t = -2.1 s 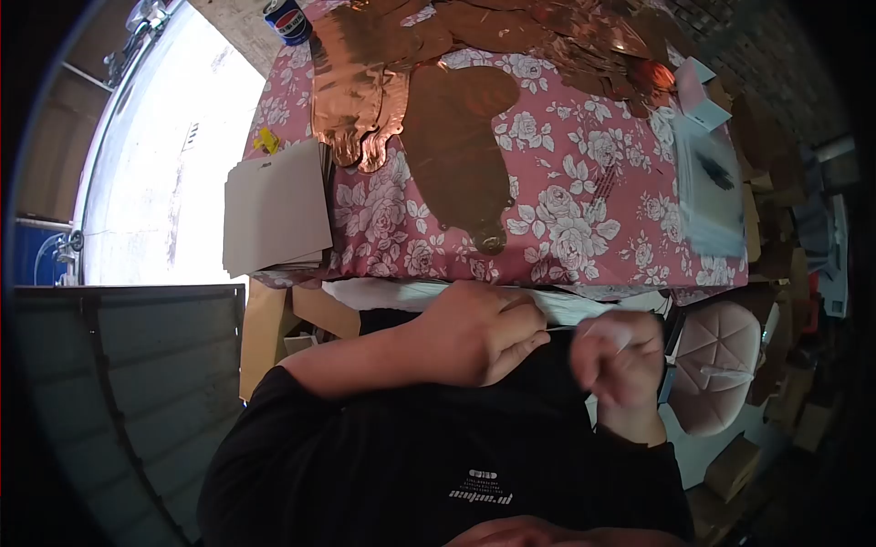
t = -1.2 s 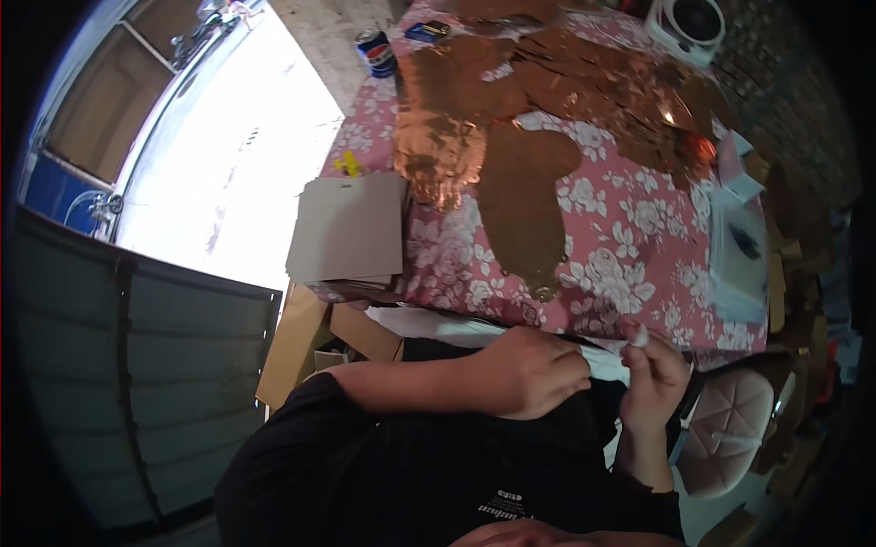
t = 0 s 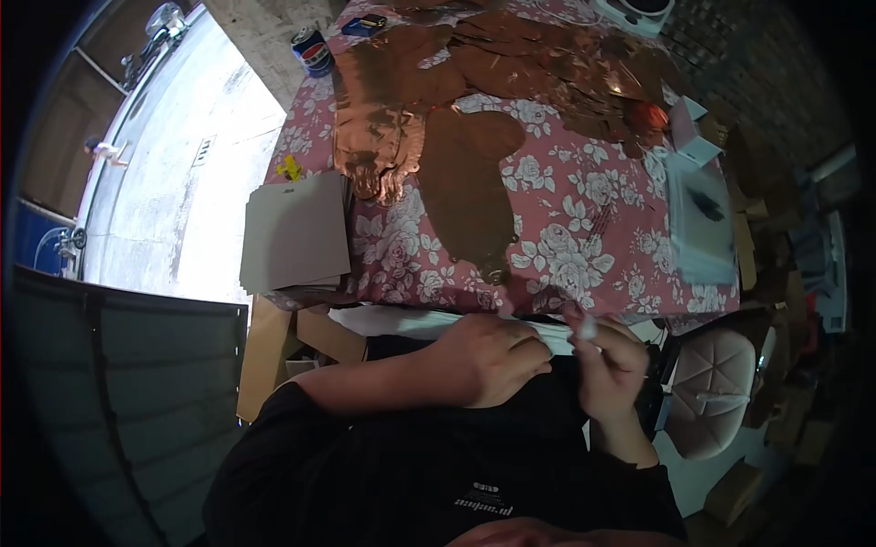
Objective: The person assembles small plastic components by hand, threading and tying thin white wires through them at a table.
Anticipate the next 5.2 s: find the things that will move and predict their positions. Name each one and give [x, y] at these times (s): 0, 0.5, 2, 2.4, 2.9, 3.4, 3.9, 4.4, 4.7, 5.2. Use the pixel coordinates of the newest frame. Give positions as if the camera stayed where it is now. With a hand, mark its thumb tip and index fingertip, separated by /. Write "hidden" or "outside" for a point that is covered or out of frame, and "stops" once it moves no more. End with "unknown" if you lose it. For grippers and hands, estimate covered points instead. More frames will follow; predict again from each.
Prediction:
thin white string coil: [587, 328] [538, 340] [540, 352] [536, 356] [533, 350] [541, 347] [539, 352] [546, 349] [648, 194] hidden
left hand: [537, 369]/[537, 358] [528, 355]/[527, 343] [531, 368]/[536, 345] [532, 372]/[528, 349] [532, 368]/[525, 351] [528, 355]/[532, 337] [529, 350]/[529, 339] [529, 348]/[532, 339] [501, 367]/[517, 349] [478, 328]/[484, 310]
right hand: [585, 338]/[580, 332] [549, 347]/[540, 338] [548, 347]/[536, 357] [545, 351]/[535, 353] [535, 358]/[540, 351] [535, 357]/[537, 347] [537, 352]/[543, 346] [544, 351]/[552, 345] [645, 195]/[653, 196] [663, 241]/[677, 230]

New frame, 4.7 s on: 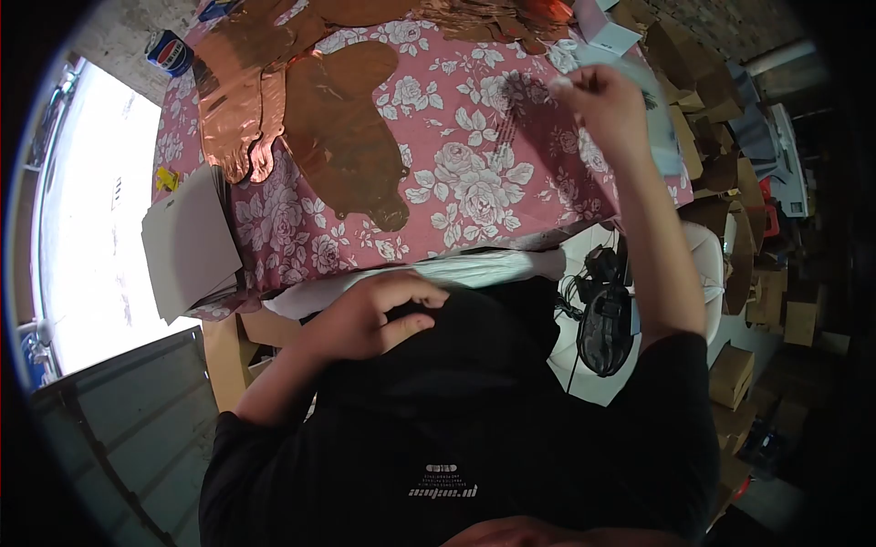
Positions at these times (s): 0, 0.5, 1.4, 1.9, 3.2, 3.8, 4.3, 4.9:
thin white string coil: hidden hidden hidden hidden [470, 268] [467, 269] [454, 276] [460, 301]
left hand: [427, 323]/[439, 298] [403, 279]/[405, 257] [450, 281]/[450, 273] [449, 273]/[448, 270] [449, 268]/[446, 270] [453, 267]/[449, 271] [417, 277]/[415, 282] [454, 324]/[449, 302]
right hand: [555, 88]/[565, 87] [587, 134]/[602, 120] [494, 268]/[495, 260] [498, 272]/[498, 263] [491, 272]/[494, 262] [484, 275]/[482, 266] [496, 278]/[497, 272] [471, 304]/[470, 300]

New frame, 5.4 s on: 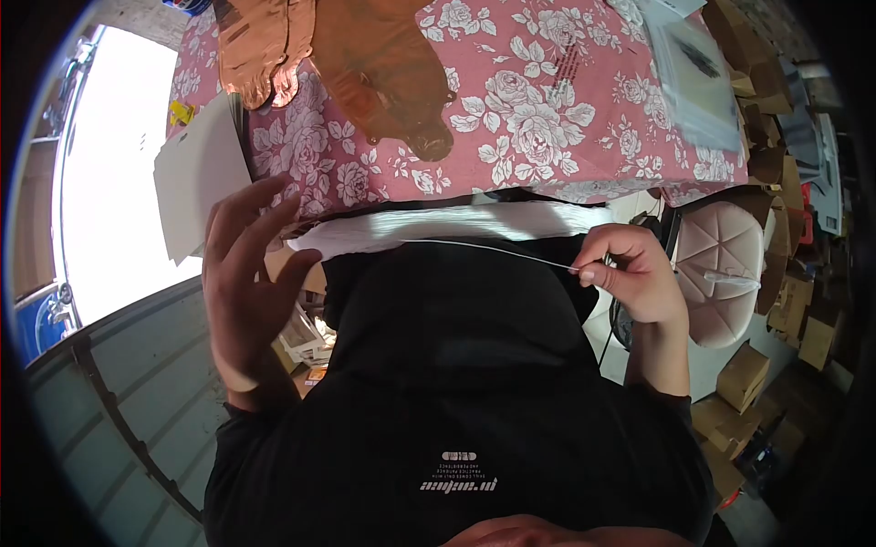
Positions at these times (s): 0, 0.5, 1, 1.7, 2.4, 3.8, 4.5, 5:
thin white string coil: [509, 253] [494, 254] [520, 273] [521, 204] [547, 237] [544, 184] [558, 210] [491, 243]
left hand: [318, 237]/[293, 193] [337, 220]/[338, 242] [532, 302]/[540, 233] [408, 152]/[409, 157] [461, 285]/[466, 278] [482, 258]/[485, 248] [482, 247]/[478, 236] [483, 241]/[475, 227]
right hand: [575, 275]/[576, 272] [560, 277]/[558, 270] [531, 283]/[529, 276] [599, 256]/[579, 256] [661, 211]/[653, 188] [541, 202]/[530, 189] [544, 230]/[529, 218] [513, 249]/[494, 248]

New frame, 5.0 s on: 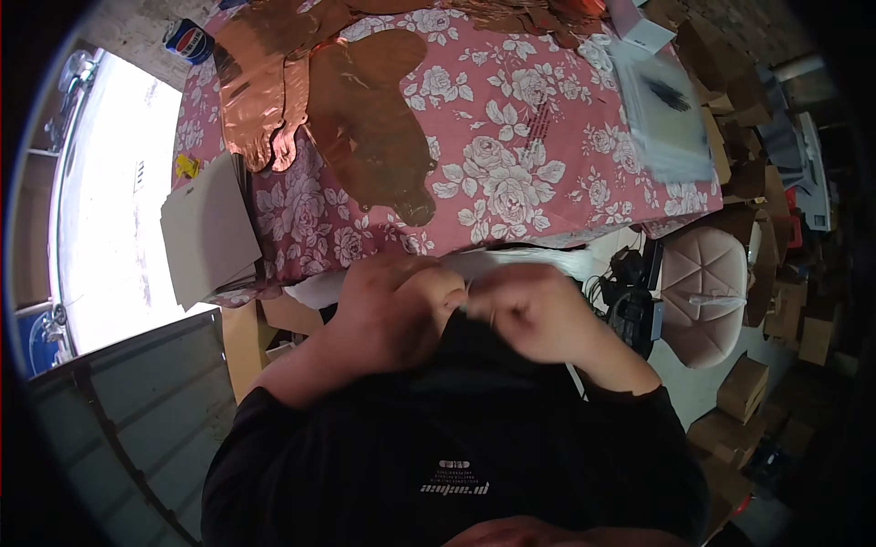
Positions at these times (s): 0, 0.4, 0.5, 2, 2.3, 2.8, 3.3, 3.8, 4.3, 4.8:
thin white string coil: [468, 301] [465, 323] [496, 346] [525, 317] [479, 346] [562, 268] [480, 258] [468, 347] [524, 270] [496, 238]
left hand: [460, 300]/[452, 290] [458, 300]/[451, 293] [460, 303]/[453, 294] [471, 318]/[468, 303] [465, 299]/[449, 295] [480, 307]/[470, 298] [469, 296]/[459, 288] [464, 293]/[451, 284] [472, 293]/[467, 286] [470, 289]/[464, 286]
right hand: [489, 303]/[472, 304] [481, 330]/[464, 330] [489, 367]/[473, 373] [509, 338]/[491, 329] [484, 362]/[472, 364] [546, 286]/[529, 283] [498, 267]/[481, 260] [478, 357]/[465, 352] [509, 294]/[493, 278] [497, 259]/[479, 250]

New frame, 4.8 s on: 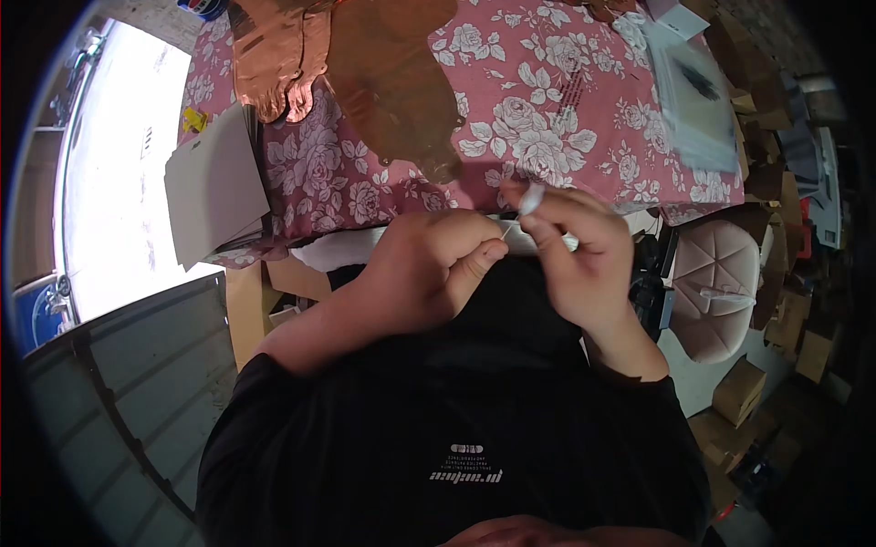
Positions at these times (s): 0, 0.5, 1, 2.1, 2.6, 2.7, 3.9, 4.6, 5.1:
thin white string coil: [530, 200] [496, 233] [503, 214] [513, 222] [514, 236] [504, 247] [507, 291] [516, 273] [645, 23]
left hand: [498, 253]/[492, 249] [487, 232]/[482, 238] [498, 238]/[498, 241] [476, 244]/[485, 222] [501, 268]/[523, 217] [498, 276]/[518, 222] [504, 307]/[494, 282] [505, 300]/[499, 274] [472, 285]/[483, 265]
right hand: [529, 222]/[511, 210] [518, 232]/[497, 224] [512, 234]/[507, 228] [512, 241]/[495, 227] [514, 250]/[496, 240] [509, 259]/[494, 251] [515, 301]/[508, 291] [525, 289]/[530, 268] [650, 23]/[651, 24]

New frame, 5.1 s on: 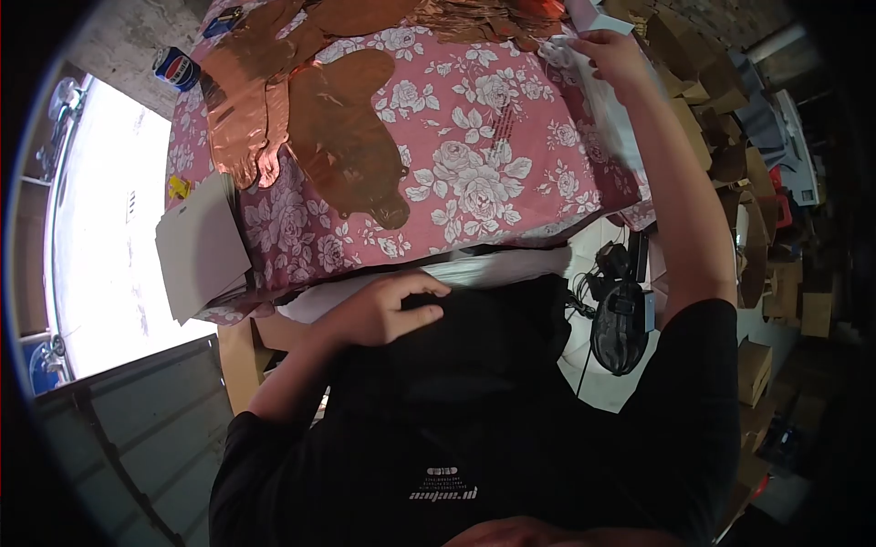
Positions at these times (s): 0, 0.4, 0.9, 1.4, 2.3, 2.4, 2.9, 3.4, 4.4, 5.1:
left hand: [435, 315]/[444, 297] [437, 283]/[443, 267] [460, 279]/[461, 265] [474, 276]/[474, 270] [476, 268]/[472, 267] [475, 269]/[471, 267] [479, 278]/[483, 264] [480, 275]/[481, 269] [478, 277]/[482, 269] [484, 271]/[482, 267]
right hand: [570, 41]/[573, 41] [595, 159]/[611, 158] [529, 271]/[533, 265] [532, 262]/[532, 252] [526, 270]/[526, 264] [520, 275]/[522, 270] [522, 271]/[522, 266] [523, 271]/[525, 267] [521, 273]/[523, 268] [519, 272]/[520, 261]

